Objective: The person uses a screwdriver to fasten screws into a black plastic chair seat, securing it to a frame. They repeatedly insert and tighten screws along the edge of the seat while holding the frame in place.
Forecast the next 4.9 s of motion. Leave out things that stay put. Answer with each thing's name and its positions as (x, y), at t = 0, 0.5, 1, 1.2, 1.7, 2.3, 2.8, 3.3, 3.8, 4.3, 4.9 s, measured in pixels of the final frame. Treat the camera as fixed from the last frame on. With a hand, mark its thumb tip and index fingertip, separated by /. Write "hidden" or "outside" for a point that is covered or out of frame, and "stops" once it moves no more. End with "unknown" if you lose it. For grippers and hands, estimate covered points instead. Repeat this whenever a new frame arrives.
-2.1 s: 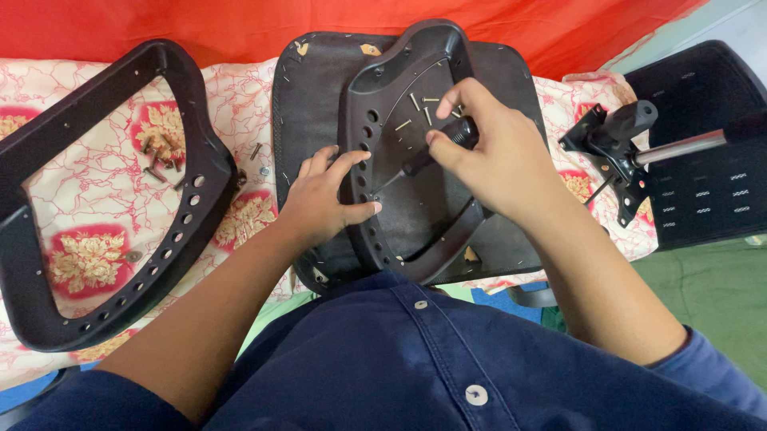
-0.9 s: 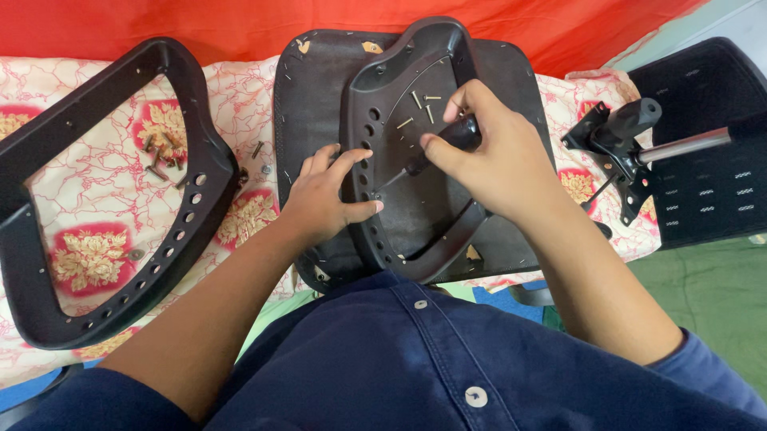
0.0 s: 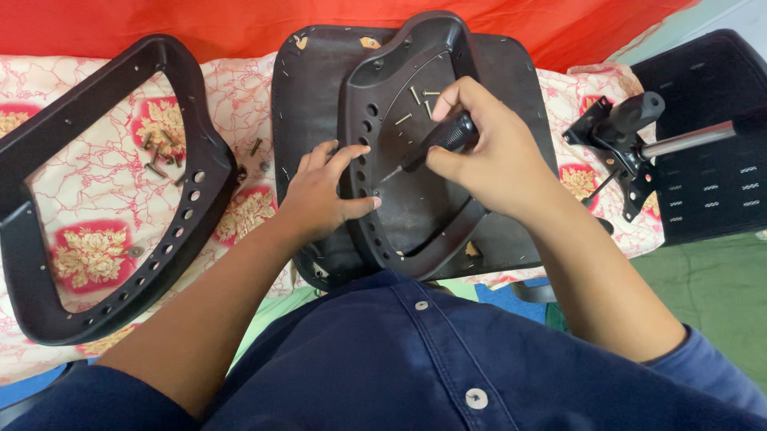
right hand: (432, 156)/(440, 122) (426, 142)/(438, 106) (461, 98)/(448, 100) (481, 85)/(458, 108) (486, 83)/(445, 91) (475, 67)/(447, 106) (492, 66)/(456, 113) (486, 69)/(451, 119) (482, 81)/(456, 107) (480, 78)/(458, 104) (495, 79)/(460, 112)

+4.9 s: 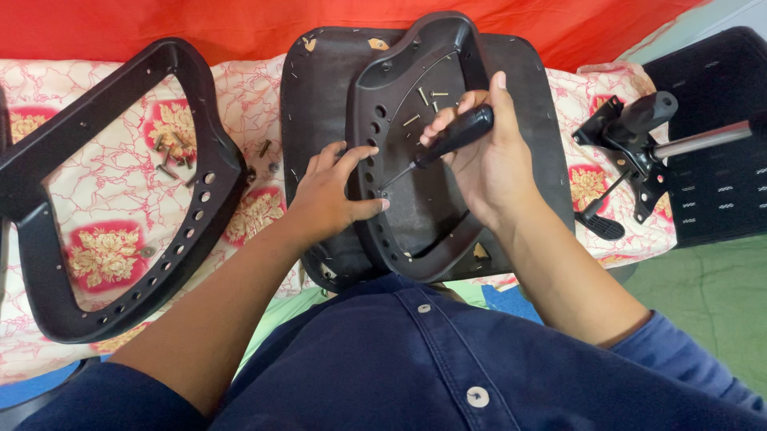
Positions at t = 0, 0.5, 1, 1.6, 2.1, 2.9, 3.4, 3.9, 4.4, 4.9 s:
black-handled screwdriver: (442, 146) (442, 146) (444, 144) (443, 145) (438, 145) (457, 135) (441, 114) (432, 105) (369, 99) (364, 101)
left hand: (383, 212)/(373, 151) (383, 211)/(372, 150) (383, 212)/(371, 151) (384, 211)/(373, 151) (404, 197)/(394, 127) (468, 162)/(453, 132) (491, 122)/(463, 126) (464, 101)/(437, 113) (396, 77)/(391, 108) (395, 92)/(355, 103)
right hand: (506, 81)/(470, 114) (493, 84)/(471, 110) (504, 79)/(469, 99) (496, 78)/(462, 111) (479, 72)/(454, 109) (487, 101)/(482, 121) (528, 230)/(536, 245) (528, 319)/(522, 313) (499, 255)/(509, 267) (388, 110)/(397, 82)

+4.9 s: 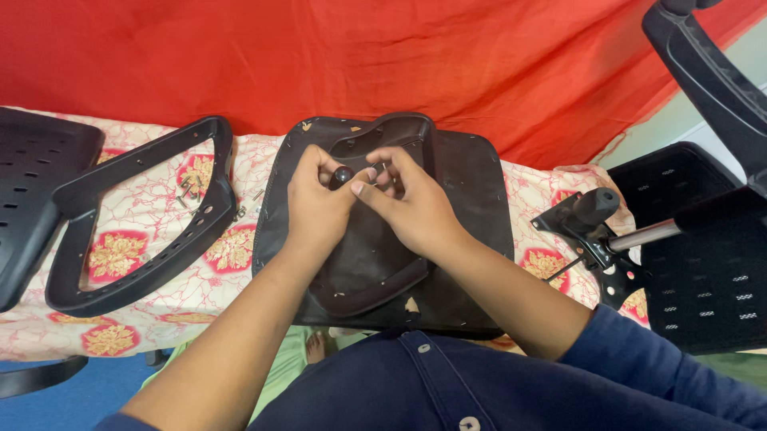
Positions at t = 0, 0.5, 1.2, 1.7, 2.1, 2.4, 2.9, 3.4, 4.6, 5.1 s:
black-handled screwdriver: (340, 180) (379, 186) (427, 193) (462, 212) (469, 215) (473, 219) (478, 221) (484, 221) (420, 206) (371, 200)
left hand: (366, 174)/(334, 181) (379, 183)/(361, 182) (425, 216)/(436, 191) (455, 234)/(461, 213) (461, 236)/(454, 222) (466, 237)/(463, 223) (462, 247)/(454, 229) (471, 241)/(472, 218) (416, 242)/(396, 229) (322, 237)/(302, 205)
right hand: (356, 187)/(366, 168) (371, 189)/(389, 186) (424, 196)/(424, 183) (464, 219)/(476, 195) (466, 217)/(487, 209) (473, 226)/(477, 205) (475, 227)/(488, 210) (486, 232)/(497, 200) (430, 214)/(431, 186) (353, 195)/(351, 185)

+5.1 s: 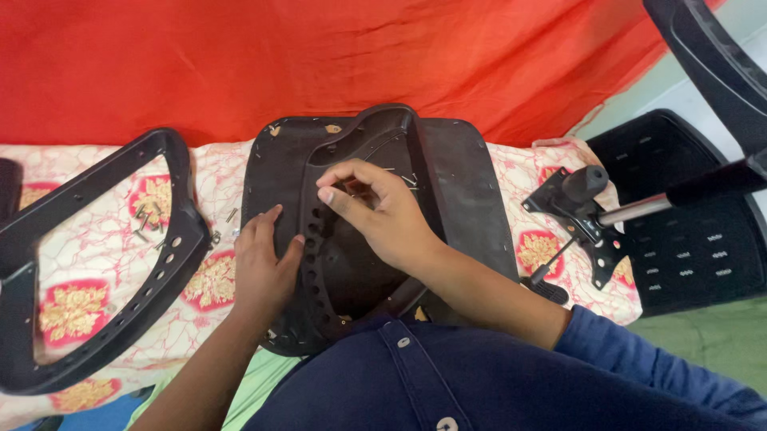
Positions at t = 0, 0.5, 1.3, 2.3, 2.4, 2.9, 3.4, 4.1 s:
black-handled screwdriver: (345, 198) (304, 208) (288, 233) (303, 221) (303, 218) (326, 223) (331, 228) (344, 230)
left hand: (301, 238)/(277, 207) (276, 236)/(272, 232) (259, 241)/(252, 235) (274, 236)/(264, 229) (279, 240)/(267, 229) (326, 305)/(322, 268) (360, 308)/(322, 283) (349, 305)/(321, 288)
right hand: (325, 195)/(322, 184) (314, 175)/(294, 192) (283, 181)/(282, 202) (311, 159)/(301, 195) (312, 159)/(301, 190) (354, 159)/(330, 202) (354, 179)/(338, 200) (365, 172)/(346, 196)

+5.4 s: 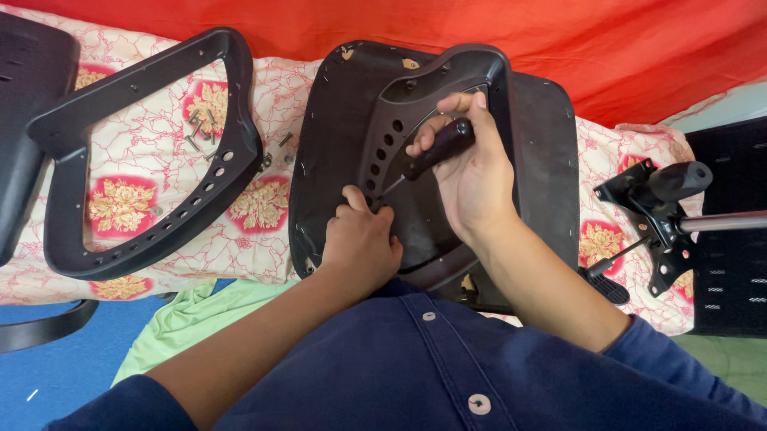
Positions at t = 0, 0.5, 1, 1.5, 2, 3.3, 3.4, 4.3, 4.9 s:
black-handled screwdriver: (428, 159) (422, 153) (424, 152) (426, 155) (432, 159) (449, 164) stops
left hand: (394, 239)/(377, 224) (382, 237)/(378, 223) (378, 233)/(376, 218) stops
right hand: (486, 98)/(447, 109) (465, 98)/(431, 116) (479, 98)/(442, 109) (469, 102)/(449, 118) (490, 99)/(464, 120) (471, 141)/(478, 126) (471, 147)/(475, 128) (467, 137)/(475, 136) (475, 133)/(479, 136)

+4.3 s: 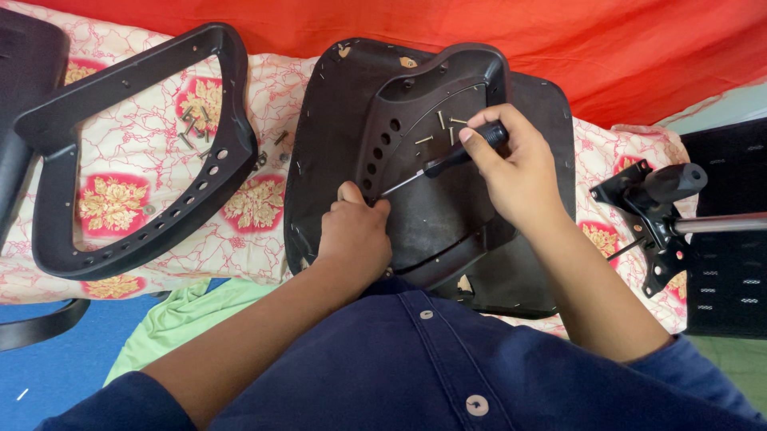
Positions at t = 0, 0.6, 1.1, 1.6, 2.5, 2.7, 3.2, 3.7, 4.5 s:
black-handled screwdriver: (448, 160) (452, 162) (481, 165) (503, 182) (528, 187) (518, 189) (493, 193) (444, 211) (420, 219)
left hand: (377, 229)/(374, 218) (375, 229)/(375, 215) (382, 236)/(381, 210) (427, 246)/(426, 205) (409, 228)/(407, 189) (393, 221)/(399, 190) (371, 233)/(334, 185) (347, 221)/(330, 218) (343, 223)/(328, 219)
right hand: (466, 135)/(474, 134) (474, 131)/(477, 134) (509, 136)/(515, 138) (534, 158)/(538, 160) (556, 165)/(564, 166) (542, 166)/(550, 167) (516, 167)/(518, 166) (457, 192)/(462, 188) (429, 204)/(437, 194)

